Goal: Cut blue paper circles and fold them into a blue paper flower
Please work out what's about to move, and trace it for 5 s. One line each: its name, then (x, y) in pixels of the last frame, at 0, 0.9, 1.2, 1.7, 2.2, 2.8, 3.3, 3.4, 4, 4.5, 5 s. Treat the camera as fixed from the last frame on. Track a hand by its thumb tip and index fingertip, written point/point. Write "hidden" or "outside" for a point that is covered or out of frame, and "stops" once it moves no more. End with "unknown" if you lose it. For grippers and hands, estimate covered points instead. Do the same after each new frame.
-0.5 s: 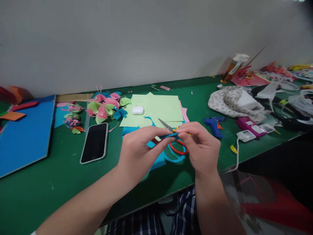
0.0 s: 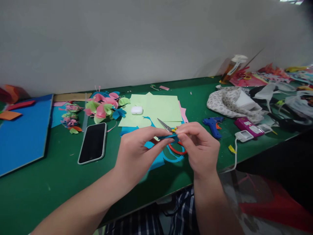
large folded blue paper circle: (169, 137) (175, 137) (170, 133) (168, 134) (167, 137) (139, 154) (140, 165) (140, 166) (149, 172) (142, 181) (139, 184)
left hand: (171, 140)/(172, 138) (170, 139)/(172, 135) (168, 132)/(167, 130) (170, 131)/(169, 128) (167, 134)/(165, 136) (135, 149)/(135, 156) (139, 156)/(142, 160) (139, 158)/(142, 162) (140, 180)/(145, 168) (139, 189)/(139, 187) (127, 185)/(137, 178)
right hand: (179, 134)/(179, 136) (178, 135)/(178, 136) (175, 133)/(174, 134) (174, 130)/(172, 135) (170, 131)/(169, 136) (148, 155)/(148, 144) (141, 178)/(141, 158) (143, 179)/(141, 158) (154, 171)/(146, 165) (149, 185)/(144, 175) (149, 190)/(143, 181)

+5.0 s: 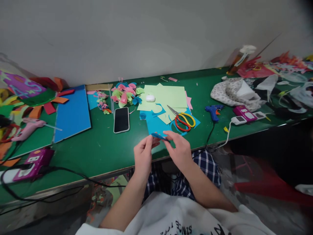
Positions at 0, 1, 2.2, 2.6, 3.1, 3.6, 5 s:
large folded blue paper circle: (159, 136) (166, 132) (166, 132) (166, 134) (166, 134) (165, 134) (162, 122)
left hand: (152, 136)/(156, 136) (163, 142)/(158, 131) (163, 141)/(162, 134) (165, 145)/(160, 133) (165, 146)/(161, 134) (166, 145)/(160, 132) (143, 116)/(142, 112)
right hand: (165, 139)/(161, 134) (167, 136)/(170, 130) (167, 136)/(170, 128) (165, 135)/(165, 134) (165, 136)/(165, 136) (164, 137)/(164, 136) (163, 121)/(161, 117)

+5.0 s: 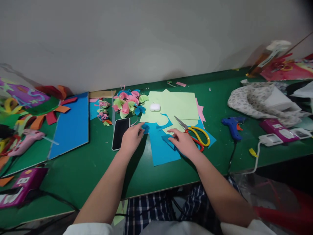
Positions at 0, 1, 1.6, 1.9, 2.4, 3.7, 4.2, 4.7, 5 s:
small folded blue paper circle: (145, 129) (171, 139) (166, 135) (162, 136) (161, 137) (161, 144) stops
blue hot glue gun: (232, 125) (232, 125) (232, 125) (233, 123) (230, 128) (209, 160) stops
left hand: (146, 130)/(145, 125) (165, 139)/(167, 139) (161, 137)/(162, 138) (157, 136)/(158, 135) (157, 138)/(158, 138) (160, 146)/(162, 145) stops
right hand: (169, 138)/(167, 132) (174, 137)/(170, 137) (220, 125)/(217, 123) (227, 127)/(237, 128) (233, 133)/(214, 132) (207, 172)/(195, 172) (208, 171)/(195, 175) stops

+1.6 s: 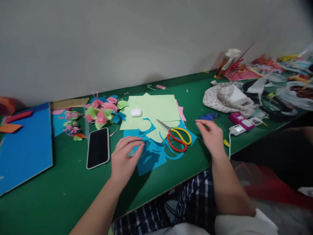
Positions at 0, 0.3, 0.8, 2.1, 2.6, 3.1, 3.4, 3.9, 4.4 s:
small folded blue paper circle: (146, 143) (143, 144) (141, 146) (141, 153) stops
blue hot glue gun: (209, 119) (209, 120) (205, 126) (189, 159) (190, 158) (190, 158) (191, 158) (190, 158) (193, 159)
left hand: (142, 145)/(144, 145) (139, 144)/(140, 143) (139, 146)/(140, 147) (142, 154)/(144, 153) stops
right hand: (197, 124)/(195, 122) (205, 124)/(213, 124) (208, 130)/(193, 131) (190, 172)/(180, 174) (191, 171)/(180, 176) (191, 171)/(181, 177) (192, 171)/(182, 176) (192, 171)/(182, 176) (185, 179)/(179, 175)

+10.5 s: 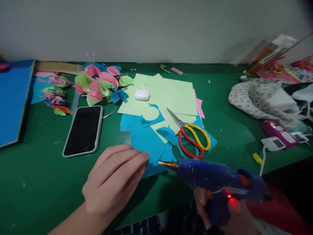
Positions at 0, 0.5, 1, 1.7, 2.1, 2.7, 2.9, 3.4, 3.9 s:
large folded blue paper circle: (166, 134) (166, 134) (166, 134) (165, 136) (161, 131) (165, 140) (164, 141) (160, 143) (158, 144)
small folded blue paper circle: (156, 156) (152, 155) (140, 135) (130, 136) (140, 146) (158, 151) stops
blue hot glue gun: (221, 183) (249, 157) (232, 139) (229, 141) stops
left hand: (143, 159)/(150, 159) (140, 152)/(145, 154) (134, 137)/(133, 135) (126, 138)/(126, 137) (132, 147)/(132, 145) (152, 151)/(150, 157) (151, 153)/(149, 161) (151, 152)/(146, 163) (152, 151)/(146, 162)
right hand: (212, 198)/(203, 216) (247, 167)/(228, 162) (235, 142)/(239, 140) (167, 144)/(171, 144) (169, 134)/(170, 132) (171, 137)/(173, 140) (169, 138)/(171, 142) (168, 139)/(169, 146) (167, 141)/(168, 147)

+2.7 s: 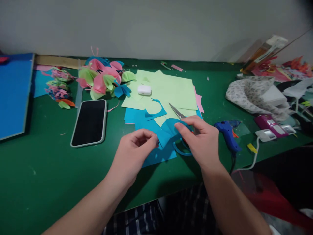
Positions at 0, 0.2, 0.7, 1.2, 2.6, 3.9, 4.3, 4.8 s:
large folded blue paper circle: (171, 127) (169, 128) (166, 130) (165, 130) (164, 133) (165, 127) stops
left hand: (158, 138)/(156, 143) (158, 140)/(156, 146) (157, 139)/(153, 149) (158, 138)/(153, 148) (159, 138)/(153, 148) (155, 136)/(148, 145) (155, 138)/(145, 145) (153, 140)/(143, 147)
right hand: (176, 125)/(178, 128) (174, 125)/(176, 129) (173, 127)/(174, 132) (172, 128)/(173, 133) (169, 129)/(169, 132) (170, 130)/(172, 112) (167, 134)/(172, 114) (168, 134)/(170, 115)

